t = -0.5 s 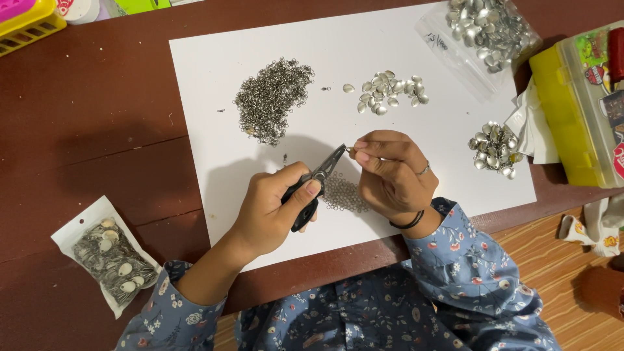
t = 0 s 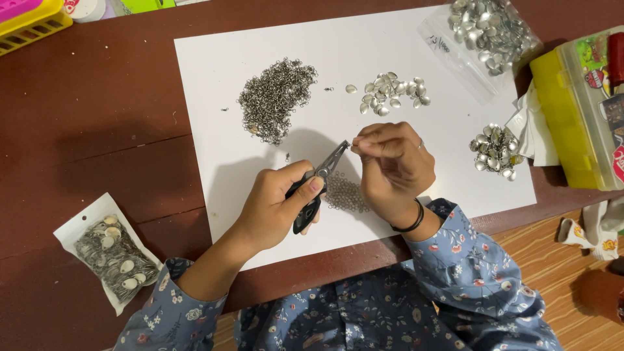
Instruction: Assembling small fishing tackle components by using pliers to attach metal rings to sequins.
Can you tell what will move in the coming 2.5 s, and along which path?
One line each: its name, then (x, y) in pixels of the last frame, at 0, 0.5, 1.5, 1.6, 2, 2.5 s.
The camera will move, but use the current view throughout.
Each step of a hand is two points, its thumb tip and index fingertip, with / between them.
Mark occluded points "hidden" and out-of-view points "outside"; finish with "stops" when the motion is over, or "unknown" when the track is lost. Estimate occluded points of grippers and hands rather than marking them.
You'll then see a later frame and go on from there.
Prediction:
black-handled needle-nose pliers: (319, 174) (313, 173) (307, 162) (308, 162) (295, 164) (289, 173)
small metal ring: (352, 145) (344, 140) (344, 142) (345, 143) (330, 145) (326, 153)
left hand: (318, 181)/(314, 210) (314, 177)/(310, 205) (280, 167)/(293, 167) (278, 170)/(293, 168) (264, 182)/(274, 180) (273, 184)/(269, 192)
right hand: (358, 138)/(360, 150) (347, 133)/(353, 132) (342, 131)/(346, 127) (342, 131)/(346, 126) (324, 146)/(324, 142) (325, 150)/(320, 151)

